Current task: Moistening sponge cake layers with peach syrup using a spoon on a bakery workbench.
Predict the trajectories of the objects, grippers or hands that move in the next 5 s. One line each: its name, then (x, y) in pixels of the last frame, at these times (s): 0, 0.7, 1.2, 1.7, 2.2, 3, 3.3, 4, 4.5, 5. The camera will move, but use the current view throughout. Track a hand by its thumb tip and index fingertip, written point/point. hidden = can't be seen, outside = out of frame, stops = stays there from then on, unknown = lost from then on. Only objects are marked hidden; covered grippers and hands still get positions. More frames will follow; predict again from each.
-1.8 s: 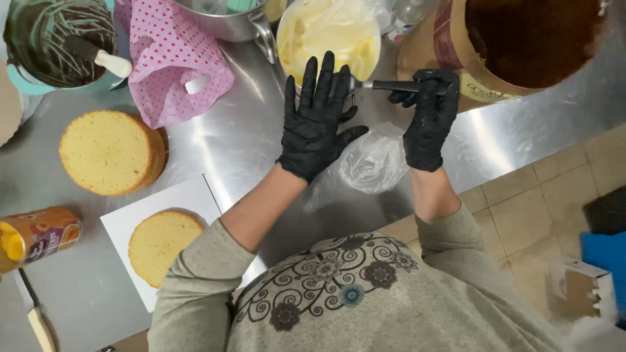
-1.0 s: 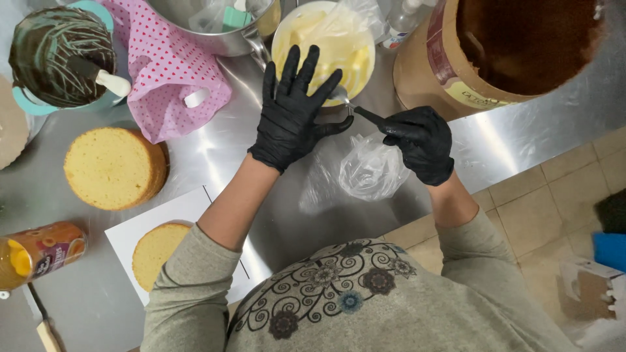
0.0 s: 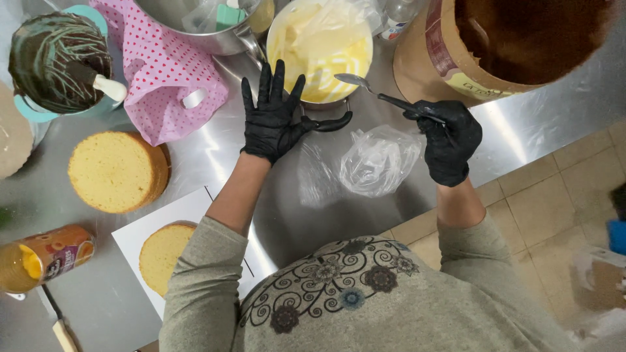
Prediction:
metal spoon with black handle: (385, 98) (376, 111) (346, 116) (339, 119) (327, 130) (319, 131) (331, 128) (346, 102) (357, 99) (335, 136)
left hand: (316, 125)/(303, 75) (204, 125)/(263, 95) (200, 145)/(277, 109) (205, 146)/(276, 108) (213, 144)/(274, 112) (202, 143)/(265, 102) (203, 146)/(257, 105) (287, 126)/(301, 84) (271, 131)/(278, 105) (226, 199)/(234, 189)
right hand: (424, 117)/(428, 108) (420, 117)/(424, 111) (391, 133)/(385, 121) (387, 134)/(380, 123) (376, 150)/(371, 140) (368, 145)/(361, 134) (386, 138)/(375, 128) (383, 118)/(377, 106) (398, 114)/(391, 104) (389, 126)/(373, 122)

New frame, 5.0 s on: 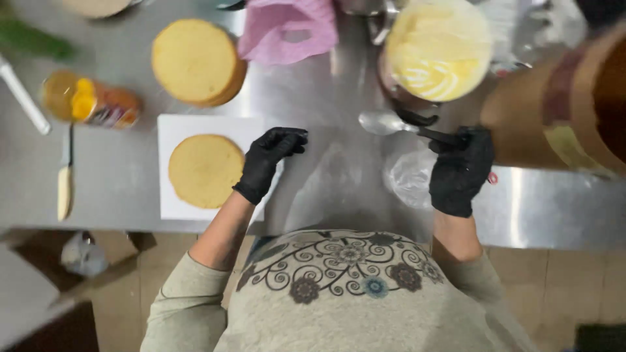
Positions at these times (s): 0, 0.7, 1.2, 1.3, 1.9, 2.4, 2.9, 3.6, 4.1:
metal spoon with black handle: (419, 130) (300, 131) (192, 153) (183, 151) (125, 160) (168, 163) (214, 167) (247, 147) (208, 158)
open can of peaches: (93, 102) (93, 102) (85, 99) (81, 108) (79, 166) (103, 174) (106, 175) (80, 182) (75, 185)
left hand: (290, 137)/(298, 132) (132, 177)/(86, 163) (101, 129)/(76, 119) (92, 137)/(68, 125) (89, 195)/(69, 174) (114, 201)/(93, 190) (110, 197)/(94, 194) (88, 206)/(69, 201) (86, 204)/(65, 204)
right hand: (477, 143)/(461, 135) (338, 138)/(330, 133) (211, 173)/(215, 161) (206, 166)/(206, 158) (147, 167)/(151, 158) (187, 175)/(192, 163) (244, 176)/(240, 169) (275, 155)/(271, 150) (234, 160)/(233, 156)

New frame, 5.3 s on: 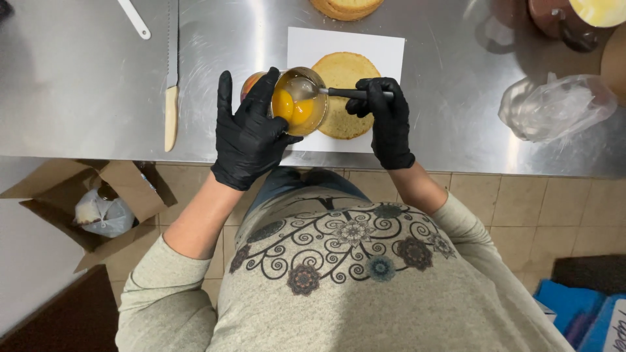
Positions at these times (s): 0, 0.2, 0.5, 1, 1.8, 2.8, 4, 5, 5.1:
metal spoon with black handle: (335, 92) (332, 90) (334, 91) (361, 110) (400, 128) (394, 67) (339, 91) (373, 83) (364, 84)
open can of peaches: (289, 101) (289, 100) (288, 97) (271, 85) (270, 87) (280, 92) (297, 92) (270, 84) (269, 85)
left hand: (297, 131)/(284, 119) (298, 131)/(283, 119) (292, 126)/(277, 120) (275, 114)/(260, 107) (269, 115)/(255, 114) (281, 121)/(268, 113) (299, 117)/(285, 113) (271, 116)/(259, 109) (270, 117)/(257, 111)
right hand: (374, 88)/(363, 87) (373, 88)/(360, 86) (374, 95)/(366, 88) (401, 114)/(394, 113) (439, 133)/(430, 132) (419, 78)/(417, 72) (385, 97)/(374, 91) (403, 96)/(402, 86) (399, 94)/(394, 86)

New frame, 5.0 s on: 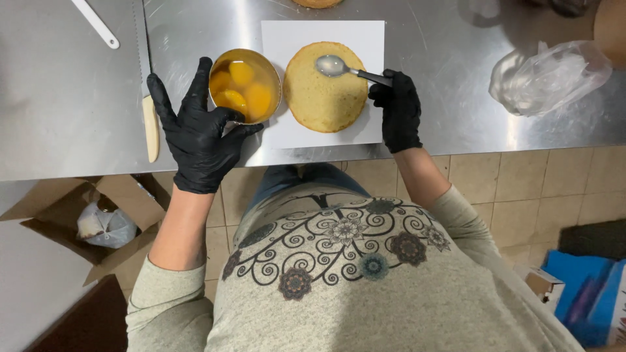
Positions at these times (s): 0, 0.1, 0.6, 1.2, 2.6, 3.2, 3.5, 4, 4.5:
metal spoon with black handle: (356, 72) (346, 75) (389, 80) (315, 88) (372, 99) (323, 87) (311, 90) (355, 83) (390, 88)
open can of peaches: (244, 87) (242, 88) (251, 91) (272, 94) (254, 83) (273, 96) (277, 96) (276, 89) (264, 83)
left hand: (249, 119)/(235, 113) (247, 120)/(233, 116) (258, 121)/(241, 115) (279, 122)/(265, 115) (258, 110)/(242, 112) (279, 120)/(263, 124) (285, 129)/(267, 129) (278, 116)/(265, 120) (270, 111)/(250, 110)
right hand: (388, 84)/(386, 73) (382, 82)/(378, 74) (441, 86)/(429, 85) (364, 83)/(343, 81) (420, 97)/(407, 94) (384, 85)/(360, 80) (362, 79)/(339, 79) (413, 77)/(390, 79) (436, 95)/(416, 90)

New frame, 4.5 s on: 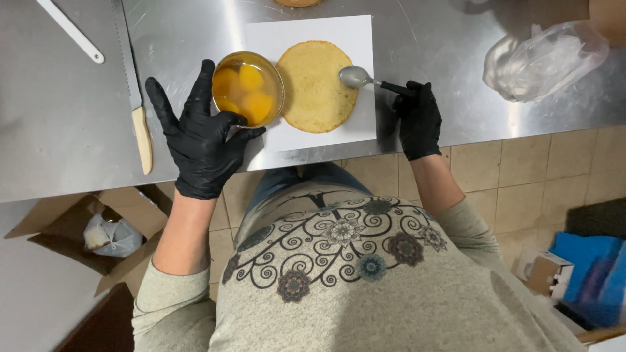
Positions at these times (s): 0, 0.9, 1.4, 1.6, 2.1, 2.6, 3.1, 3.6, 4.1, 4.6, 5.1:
metal spoon with black handle: (379, 83) (335, 109) (315, 88) (338, 67) (304, 92) (298, 96) (360, 78) (361, 89) (374, 81) (352, 73) (377, 83)
open can of peaches: (246, 90) (234, 97) (233, 99) (236, 98) (259, 101) (263, 103) (255, 97) (243, 92) (241, 95) (235, 95) (235, 97)
left hand: (255, 118)/(235, 119) (247, 122)/(227, 128) (244, 127)/(224, 130) (244, 126)/(226, 128) (263, 130)/(251, 129) (274, 133)/(253, 135) (261, 126)/(247, 126) (252, 124)/(234, 125) (247, 126)/(232, 126) (242, 127)/(227, 127) (243, 131)/(228, 128)
right hand: (426, 88)/(407, 84) (378, 110)/(366, 106) (357, 89)/(345, 83) (385, 78)/(371, 68) (361, 88)/(342, 81) (351, 83)/(330, 86) (419, 75)/(394, 74) (407, 91)/(391, 88) (422, 85)/(403, 81) (399, 77)/(385, 71) (421, 99)/(407, 92)

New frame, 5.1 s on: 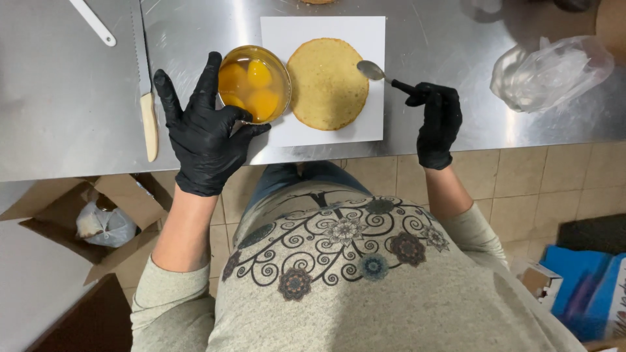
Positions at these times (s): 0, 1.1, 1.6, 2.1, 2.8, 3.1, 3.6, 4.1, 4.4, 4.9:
metal spoon with black handle: (392, 82) (309, 89) (315, 78) (368, 80) (392, 110) (387, 112) (345, 108) (353, 63) (400, 63) (381, 87)
open can of peaches: (252, 85) (270, 99) (271, 92) (268, 81) (257, 80) (244, 83) (230, 89) (229, 87) (234, 76) (240, 43)
left hand: (258, 121)/(243, 116) (279, 136)/(268, 125) (286, 133)/(263, 122) (273, 113)/(255, 112) (266, 113)/(247, 112) (255, 116)/(237, 114) (247, 120)/(224, 120) (240, 118)/(225, 116) (240, 110)/(225, 106) (241, 89)/(218, 74)
right hand: (435, 100)/(421, 93) (354, 77)/(337, 78) (374, 67)/(353, 70) (428, 78)/(407, 78) (442, 113)/(427, 109) (439, 116)/(428, 109) (390, 105)/(375, 105) (397, 77)/(385, 67) (454, 72)/(438, 64) (411, 108)/(407, 104)

